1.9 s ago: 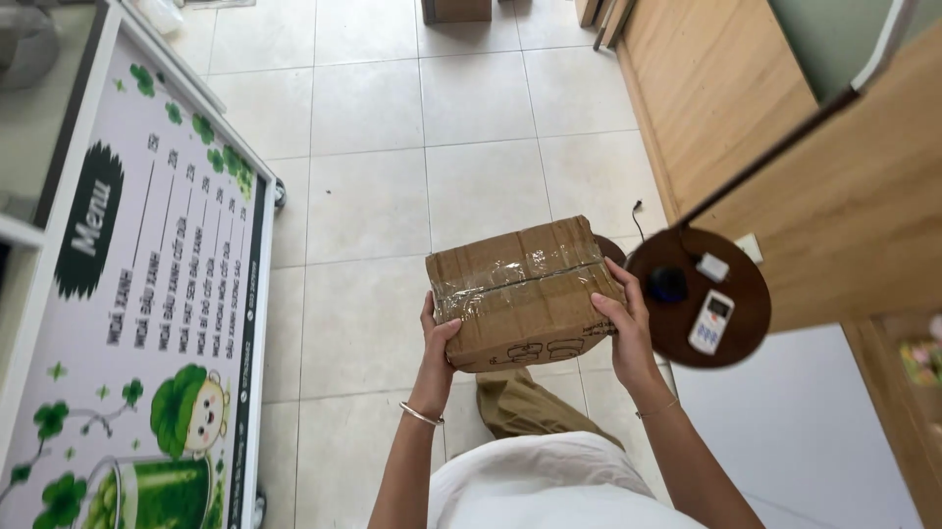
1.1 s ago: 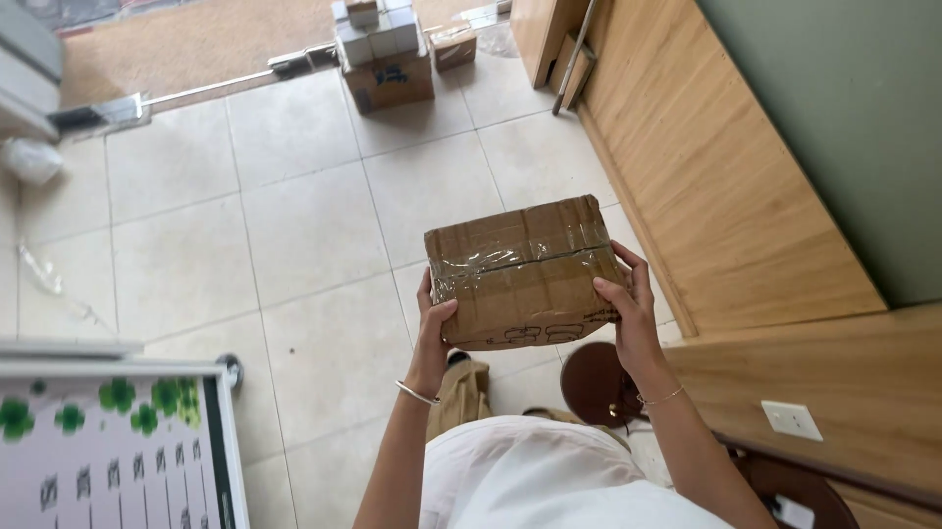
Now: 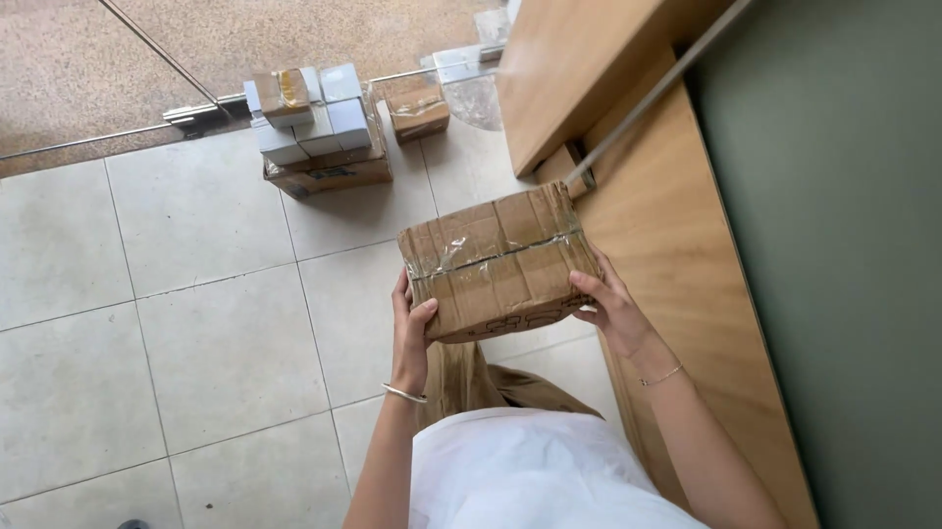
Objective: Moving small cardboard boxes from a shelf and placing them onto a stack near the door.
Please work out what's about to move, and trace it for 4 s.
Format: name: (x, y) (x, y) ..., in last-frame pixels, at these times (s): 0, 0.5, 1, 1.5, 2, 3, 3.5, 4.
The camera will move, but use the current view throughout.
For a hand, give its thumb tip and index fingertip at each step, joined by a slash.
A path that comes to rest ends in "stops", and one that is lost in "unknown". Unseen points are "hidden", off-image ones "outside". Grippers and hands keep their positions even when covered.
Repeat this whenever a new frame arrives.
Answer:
brown cardboard box with clear tape and black markings: (500, 262) (456, 118) (447, 132) (438, 150) (429, 151) (429, 151) hidden hidden
left hand: (430, 302)/(403, 266) (404, 136)/(392, 143) (430, 158)/(403, 168) (433, 169)/(435, 182) (436, 175)/(431, 189) (343, 159)/(334, 160) (345, 360)/(337, 362) outside
right hand: (580, 276)/(580, 243) (511, 135)/(524, 121) (480, 135)/(492, 129) (465, 156)/(475, 148) (463, 156)/(468, 149) outside unknown

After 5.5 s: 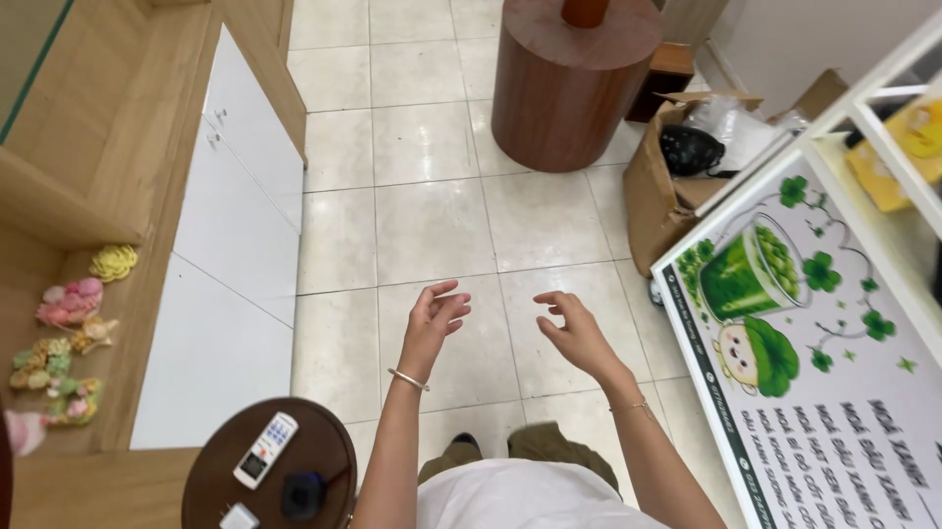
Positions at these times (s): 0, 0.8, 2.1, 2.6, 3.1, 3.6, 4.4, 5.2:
left hand: (459, 300)/(457, 288) (384, 58)/(381, 65) outside outside outside outside outside outside
right hand: (538, 322)/(535, 306) (456, 53)/(453, 52) outside outside outside outside outside outside

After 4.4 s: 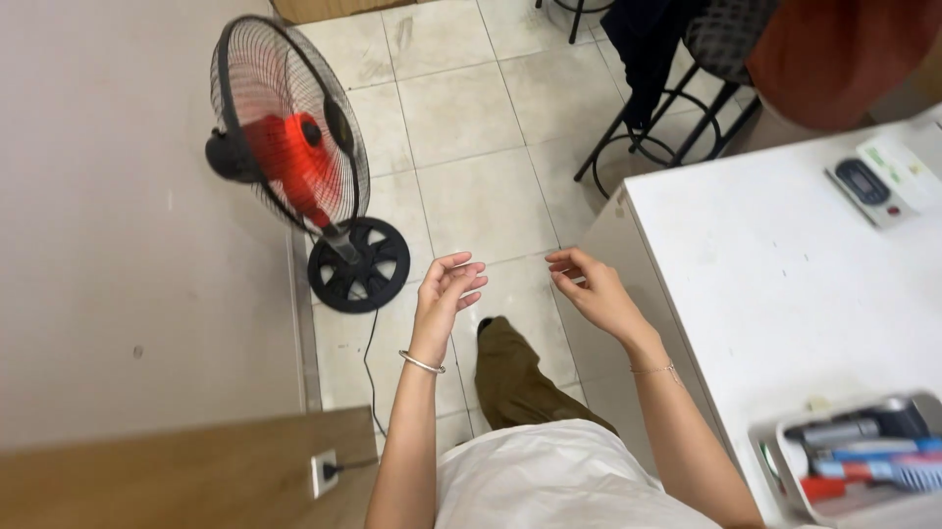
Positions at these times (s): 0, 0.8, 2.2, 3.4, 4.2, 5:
left hand: (469, 269)/(468, 256) outside outside outside outside outside
right hand: (554, 272)/(548, 260) outside outside outside outside outside

